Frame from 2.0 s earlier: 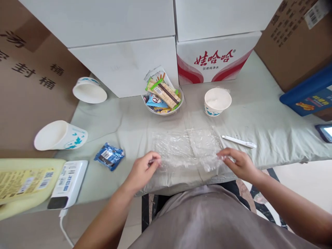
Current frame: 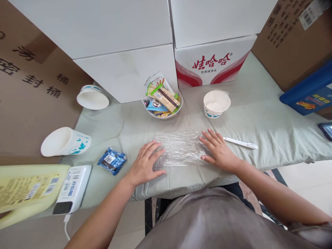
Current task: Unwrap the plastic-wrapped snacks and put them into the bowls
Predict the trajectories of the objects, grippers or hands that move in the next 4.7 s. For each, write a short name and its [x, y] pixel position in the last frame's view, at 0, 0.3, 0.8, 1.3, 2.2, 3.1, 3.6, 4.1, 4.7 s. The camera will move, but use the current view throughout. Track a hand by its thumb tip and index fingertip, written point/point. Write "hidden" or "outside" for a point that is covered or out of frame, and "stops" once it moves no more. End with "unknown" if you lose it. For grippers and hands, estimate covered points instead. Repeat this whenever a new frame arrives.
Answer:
clear plastic wrap sheet: [182, 149] [187, 152] [189, 145] [187, 144] [190, 159] [184, 153] [187, 154] [186, 156] [188, 157]
left hand: [165, 169]/[164, 150] [160, 166]/[165, 166] [163, 141]/[163, 136] [183, 155]/[181, 139] [207, 190]/[208, 180] [174, 146]/[172, 148] [189, 156]/[190, 142] [184, 151]/[186, 146] [186, 154]/[188, 154]
right hand: [200, 157]/[199, 139] [216, 166]/[212, 161] [216, 140]/[216, 137] [196, 162]/[195, 141] [216, 192]/[210, 187] [195, 159]/[190, 147] [195, 159]/[192, 149] [194, 173]/[190, 172] [191, 172]/[187, 171]

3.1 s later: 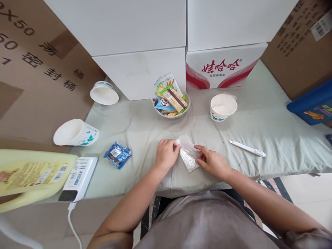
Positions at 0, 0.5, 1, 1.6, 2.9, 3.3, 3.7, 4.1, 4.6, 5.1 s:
clear plastic wrap sheet: [188, 153] [191, 155] [190, 156] [192, 157] [188, 151] [225, 92] [218, 107] [219, 105] [222, 107] [224, 108]
left hand: [178, 145]/[176, 147] [192, 157]/[194, 143] [188, 151]/[190, 146] [190, 154]/[191, 154] [180, 146]/[182, 138] [182, 146]/[184, 143] [181, 146]/[184, 143] [181, 146]/[184, 143] [183, 147]/[185, 143] [119, 152]/[112, 142]
right hand: [198, 160]/[194, 148] [199, 159]/[196, 150] [197, 174]/[193, 173] [194, 172]/[190, 171] [191, 153]/[186, 152] [230, 95]/[227, 94] [220, 106]/[219, 107] [221, 100]/[221, 100] [217, 114]/[216, 114] [236, 134]/[235, 130]

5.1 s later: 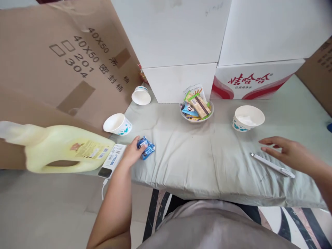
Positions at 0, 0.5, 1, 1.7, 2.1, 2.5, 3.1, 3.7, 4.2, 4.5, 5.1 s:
blue snack packet: [146, 147] [214, 151] [214, 157] [207, 155] [214, 152] [214, 150] [215, 154] [214, 151] [212, 153] [206, 121] [191, 116]
blue snack packet: hidden hidden hidden hidden hidden hidden hidden hidden hidden [213, 137] [217, 112]
clear plastic wrap sheet: [146, 147] [216, 149] [216, 154] [205, 155] [221, 152] [210, 153] [214, 168] [209, 163] [209, 161] [214, 162] [215, 157]
white utility knife: [272, 165] [258, 159] [220, 161] [261, 161] stops
left hand: [146, 145]/[142, 136] [210, 155]/[208, 150] [211, 161]/[207, 159] [200, 151]/[201, 153] [193, 150]/[195, 153] [198, 156]/[203, 159] [205, 161]/[205, 154] [205, 148]/[199, 152] [194, 138]/[192, 140] [198, 140]/[199, 140] [195, 139]/[197, 134]
right hand: [259, 146]/[259, 143] [261, 162]/[256, 158] [228, 163]/[220, 159] [212, 159]/[208, 153] [248, 150]/[245, 150] [224, 159]/[221, 145] [229, 172]/[229, 171] [215, 161]/[212, 143] [217, 153]/[216, 153] [212, 125]/[215, 125] [212, 100]/[214, 95]

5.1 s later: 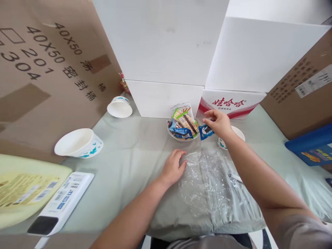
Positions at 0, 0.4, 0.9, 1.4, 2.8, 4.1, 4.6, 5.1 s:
blue snack packet: [206, 131] [195, 121] stops
clear plastic wrap sheet: [207, 181] [207, 181] [207, 181] [202, 197] [204, 189] [197, 183] [199, 186] [197, 186]
left hand: [185, 160]/[187, 154] [186, 160]/[186, 148] [185, 159]/[184, 146] [197, 177]/[200, 169] [175, 209]/[178, 210] [167, 178]/[166, 170] [168, 172]/[166, 173] unknown
right hand: [201, 121]/[203, 115] [192, 114]/[195, 110] [202, 121]/[196, 114] [201, 195]/[197, 183] [236, 229]/[226, 216] [223, 178]/[221, 169] [228, 175]/[225, 170] [226, 176]/[222, 170]

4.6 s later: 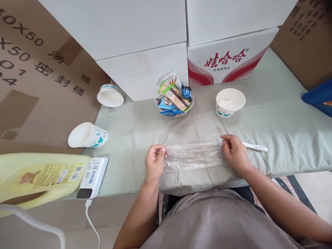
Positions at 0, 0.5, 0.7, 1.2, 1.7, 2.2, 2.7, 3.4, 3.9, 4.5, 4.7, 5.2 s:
clear plastic wrap sheet: [193, 155] [195, 156] [195, 155] [193, 153] [194, 153] [193, 151] [195, 152] [193, 148] [192, 145] [191, 157] [202, 158] [198, 150]
right hand: [224, 142]/[222, 138] [224, 142]/[221, 138] [223, 142]/[221, 138] [223, 141]/[220, 137] [225, 142]/[217, 136] [218, 137]/[220, 132] [211, 158]/[210, 140] [224, 145]/[221, 144] [207, 150]/[206, 137] [221, 181]/[214, 168] [230, 184]/[220, 184] [198, 141]/[194, 132]

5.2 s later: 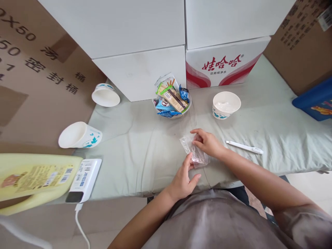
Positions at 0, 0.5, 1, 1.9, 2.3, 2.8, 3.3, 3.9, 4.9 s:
clear plastic wrap sheet: [195, 151] [192, 151] [196, 151] [195, 155] [193, 148] [191, 144] [192, 144] hidden hidden
white paper cup with teal print: [226, 105] [226, 105] [226, 105] [226, 105] [226, 105] [226, 105] [226, 105] [223, 104] [281, 46]
left hand: [198, 175]/[192, 154] [193, 166]/[193, 157] [190, 149]/[191, 147] [193, 155]/[198, 144] [192, 154]/[195, 139] [186, 148]/[190, 135] [187, 147]/[190, 143] [184, 145]/[187, 143] [183, 143]/[186, 143]
right hand: [195, 142]/[191, 134] [189, 141]/[186, 136] [195, 133]/[194, 128] [201, 168]/[197, 165] [196, 154]/[195, 153] [192, 137]/[195, 138] [195, 140]/[192, 138] [215, 111]/[217, 105] [208, 103]/[204, 95]

